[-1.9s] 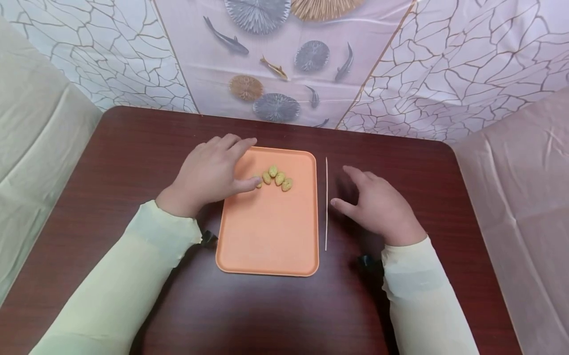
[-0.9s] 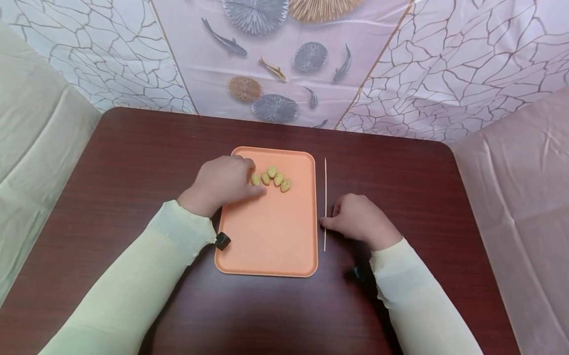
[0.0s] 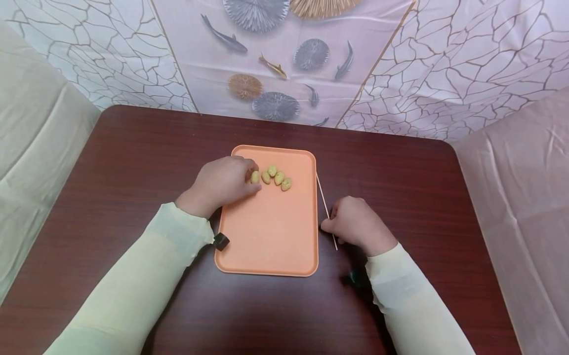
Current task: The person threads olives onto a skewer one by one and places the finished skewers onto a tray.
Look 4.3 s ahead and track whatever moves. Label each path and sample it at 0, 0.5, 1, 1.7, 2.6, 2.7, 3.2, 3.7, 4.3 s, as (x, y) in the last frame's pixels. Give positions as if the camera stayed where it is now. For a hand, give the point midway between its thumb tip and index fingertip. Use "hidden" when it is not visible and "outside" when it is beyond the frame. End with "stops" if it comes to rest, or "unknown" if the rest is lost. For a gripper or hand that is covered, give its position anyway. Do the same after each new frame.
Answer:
thin wooden skewer: (326, 209) (331, 186) (310, 166) (289, 175) stops
green olive: (255, 177) (256, 173) (256, 162) (246, 148) (243, 146) (243, 146) (244, 146) (245, 151) (249, 152)
left hand: (263, 180) (264, 173) (266, 162) (248, 144) (249, 147) (249, 147) (251, 146) (253, 150) (256, 153)
right hand: (339, 227) (346, 214) (331, 197) (322, 193) stops

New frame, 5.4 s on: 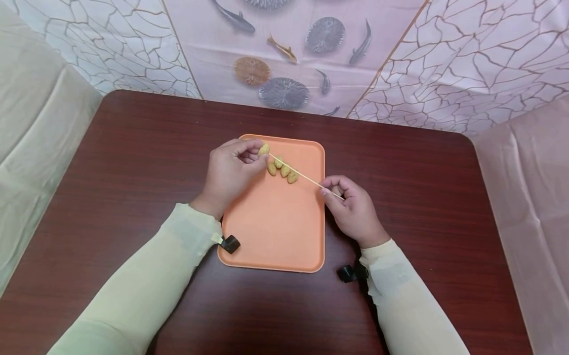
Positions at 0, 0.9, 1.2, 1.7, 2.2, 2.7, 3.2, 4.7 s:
thin wooden skewer: (295, 172) (301, 170) (304, 170) (305, 170) (305, 168) (307, 168) stops
green olive: (264, 150) (279, 153) (285, 155) (293, 160) (301, 163) (307, 167) (314, 171) (321, 175)
left hand: (271, 151) (287, 156) (292, 157) (301, 163) (308, 166) (315, 170) (320, 175) (318, 174)

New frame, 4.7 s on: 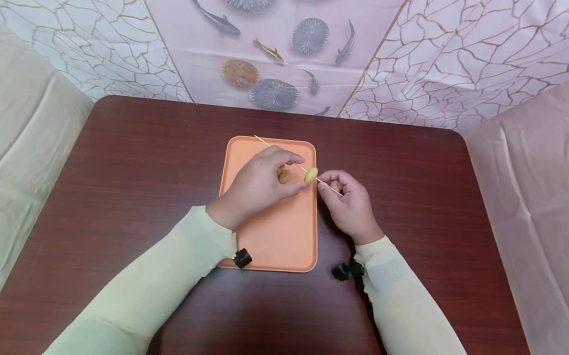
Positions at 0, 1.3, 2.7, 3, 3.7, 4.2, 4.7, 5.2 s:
green olive: hidden (262, 166) (246, 140) (246, 140) (248, 141) (249, 142) (252, 145) (255, 148)
left hand: (308, 174) (270, 167) (255, 139) (255, 139) (256, 141) (257, 143) (260, 146) (263, 149)

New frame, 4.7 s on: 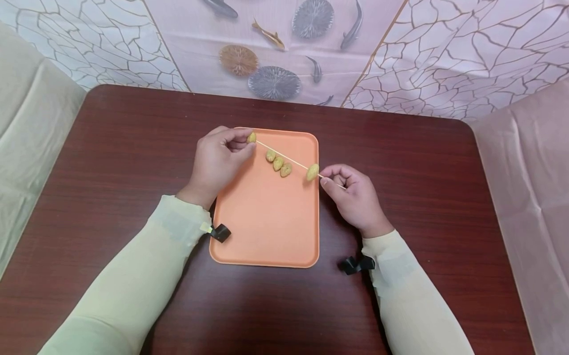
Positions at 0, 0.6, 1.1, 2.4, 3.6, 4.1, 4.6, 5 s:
green olive: (252, 138) (255, 141) (259, 143) (273, 150) (286, 155) (293, 157) (299, 159) (302, 162)
left hand: (260, 139) (264, 142) (268, 145) (281, 152) (295, 158) (301, 159) (306, 162) (309, 165)

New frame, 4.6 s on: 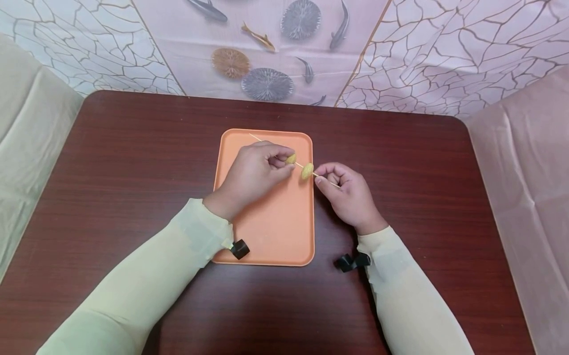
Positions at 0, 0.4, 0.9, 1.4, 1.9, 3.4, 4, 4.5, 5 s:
green olive: (281, 170) (281, 170) (281, 170) (281, 170) (281, 170) (283, 163) (271, 150) (258, 141) (247, 137)
left hand: (299, 162) (302, 164) (304, 167) (304, 167) (297, 172) (291, 166) (282, 153) (270, 143) (258, 137)

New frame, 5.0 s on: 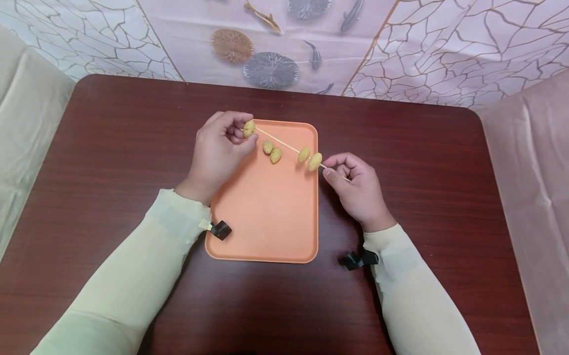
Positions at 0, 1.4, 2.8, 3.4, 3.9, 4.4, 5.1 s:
green olive: (249, 128) (243, 125) (252, 129) (259, 134) (264, 136) (267, 140) (272, 143)
left hand: (260, 128) (253, 126) (260, 132) (268, 136) (272, 139) (275, 141) (281, 146)

